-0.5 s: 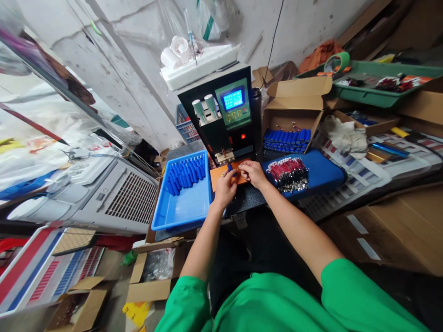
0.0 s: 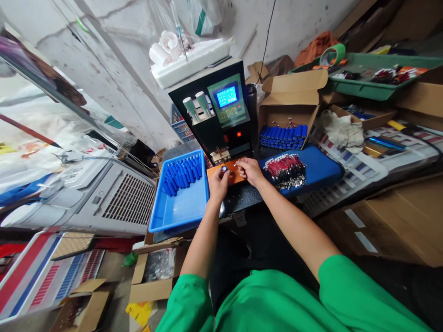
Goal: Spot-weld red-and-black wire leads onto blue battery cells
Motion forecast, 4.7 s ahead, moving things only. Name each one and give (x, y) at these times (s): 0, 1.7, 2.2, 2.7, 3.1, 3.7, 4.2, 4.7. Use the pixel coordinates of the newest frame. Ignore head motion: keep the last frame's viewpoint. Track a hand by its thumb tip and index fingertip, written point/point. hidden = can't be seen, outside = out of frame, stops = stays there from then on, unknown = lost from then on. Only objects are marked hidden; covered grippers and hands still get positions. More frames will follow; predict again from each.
blue battery cell: (224, 171) (226, 168) (227, 168) (227, 168) (233, 169) (289, 132) (291, 126) hidden

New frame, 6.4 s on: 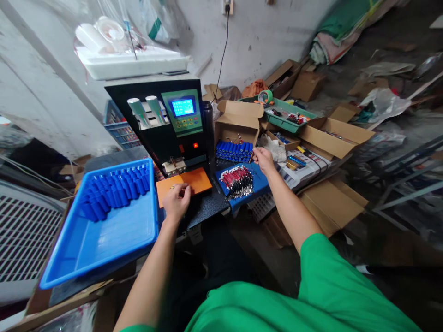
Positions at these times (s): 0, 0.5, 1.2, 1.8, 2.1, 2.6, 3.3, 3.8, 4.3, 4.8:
blue battery cell: hidden hidden hidden hidden hidden hidden hidden (175, 192) (183, 184) (183, 185)
red-and-black wire lead: (253, 156) (248, 160) (235, 170) (209, 201) (201, 202) (189, 207) (189, 195) (196, 190) (189, 182) (186, 181)
left hand: (188, 187)/(188, 186) (188, 188)/(188, 188) (197, 192)/(197, 188) (207, 204)/(209, 201) (198, 201)/(198, 204) (186, 209)/(189, 210) (126, 213)/(125, 202) (183, 192)/(179, 190) (189, 187)/(187, 185) (189, 187)/(187, 184)
right hand: (251, 147)/(254, 151) (245, 156)/(251, 161) (235, 158)/(240, 166) (207, 184)/(213, 189) (203, 189)/(203, 192) (190, 207)/(194, 205) (190, 193)/(194, 195) (197, 184)/(199, 186) (190, 177)/(192, 180) (186, 179)/(187, 182)

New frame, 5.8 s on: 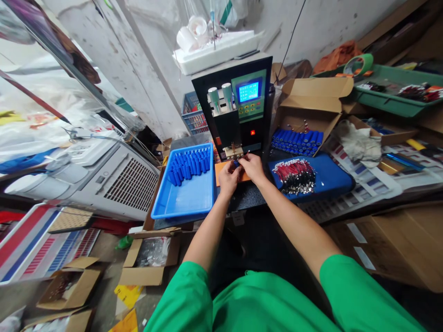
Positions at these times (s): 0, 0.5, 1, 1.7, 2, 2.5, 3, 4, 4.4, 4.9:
red-and-black wire lead: (239, 162) (239, 163) (240, 171) (240, 172) (240, 171) (248, 167) (247, 164) (238, 161) stops
left hand: (242, 166)/(240, 164) (241, 166)/(240, 164) (234, 170)/(232, 168) (240, 174)/(239, 177) (239, 171)/(238, 173) (242, 173)/(240, 163) (241, 165)/(239, 169) (239, 167)/(239, 163) stops

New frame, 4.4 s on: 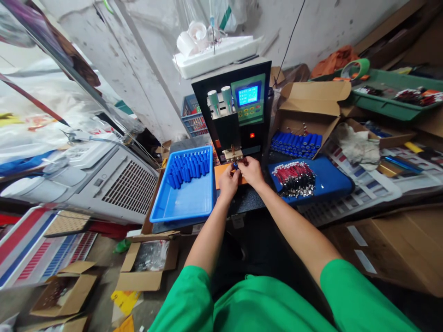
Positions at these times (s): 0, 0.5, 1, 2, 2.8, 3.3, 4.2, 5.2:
blue battery cell: (235, 166) (235, 167) (235, 166) (235, 166) (236, 167) (243, 165) (302, 131) hidden
right hand: (238, 162)/(240, 164) (238, 162)/(239, 165) (238, 161)/(239, 165) (238, 162)/(240, 165) (239, 163)/(239, 166) (243, 161)/(242, 167) (303, 138)/(300, 135) (317, 141)/(311, 138)

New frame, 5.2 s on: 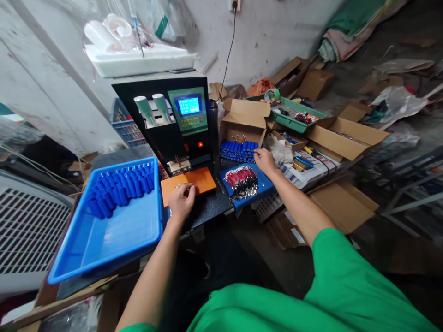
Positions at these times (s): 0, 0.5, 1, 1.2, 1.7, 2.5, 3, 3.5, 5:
red-and-black wire lead: hidden hidden (251, 161) (254, 156) (252, 156) (215, 192) (203, 200) (196, 207) (199, 189)
left hand: (193, 186)/(193, 187) (194, 186)/(194, 186) (194, 186)/(194, 186) (194, 186)/(194, 186) (194, 186)/(194, 187) (214, 197)/(213, 192) (202, 201)/(203, 203) (196, 209)/(197, 212) (191, 190)/(190, 191)
right hand: (256, 153)/(252, 150) (251, 165)/(251, 167) (250, 157)/(251, 159) (252, 148)/(256, 151) (251, 151)/(254, 153) (217, 179)/(220, 180) (209, 185)/(205, 188) (194, 207)/(198, 208) (199, 184)/(202, 186)

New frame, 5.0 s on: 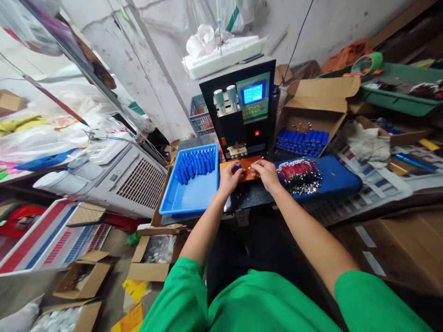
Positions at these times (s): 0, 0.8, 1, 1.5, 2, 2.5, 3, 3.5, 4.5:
red-and-black wire lead: (250, 169) (243, 159) (243, 159) (243, 159) (242, 159) (244, 162) (247, 169) (244, 172) (251, 165)
left hand: (243, 168)/(242, 169) (244, 165)/(243, 163) (244, 165)/(243, 163) (244, 165)/(244, 163) (243, 165)/(243, 162) (244, 166)/(243, 162) (247, 177)/(247, 177) (242, 174)/(242, 177) (244, 173)/(246, 163)
right hand: (251, 164)/(253, 166) (243, 156)/(243, 159) (243, 156)/(243, 159) (243, 157)/(243, 159) (243, 157)/(243, 160) (245, 161)/(249, 167) (247, 158)/(252, 165) (244, 170)/(245, 171) (250, 159)/(253, 164)

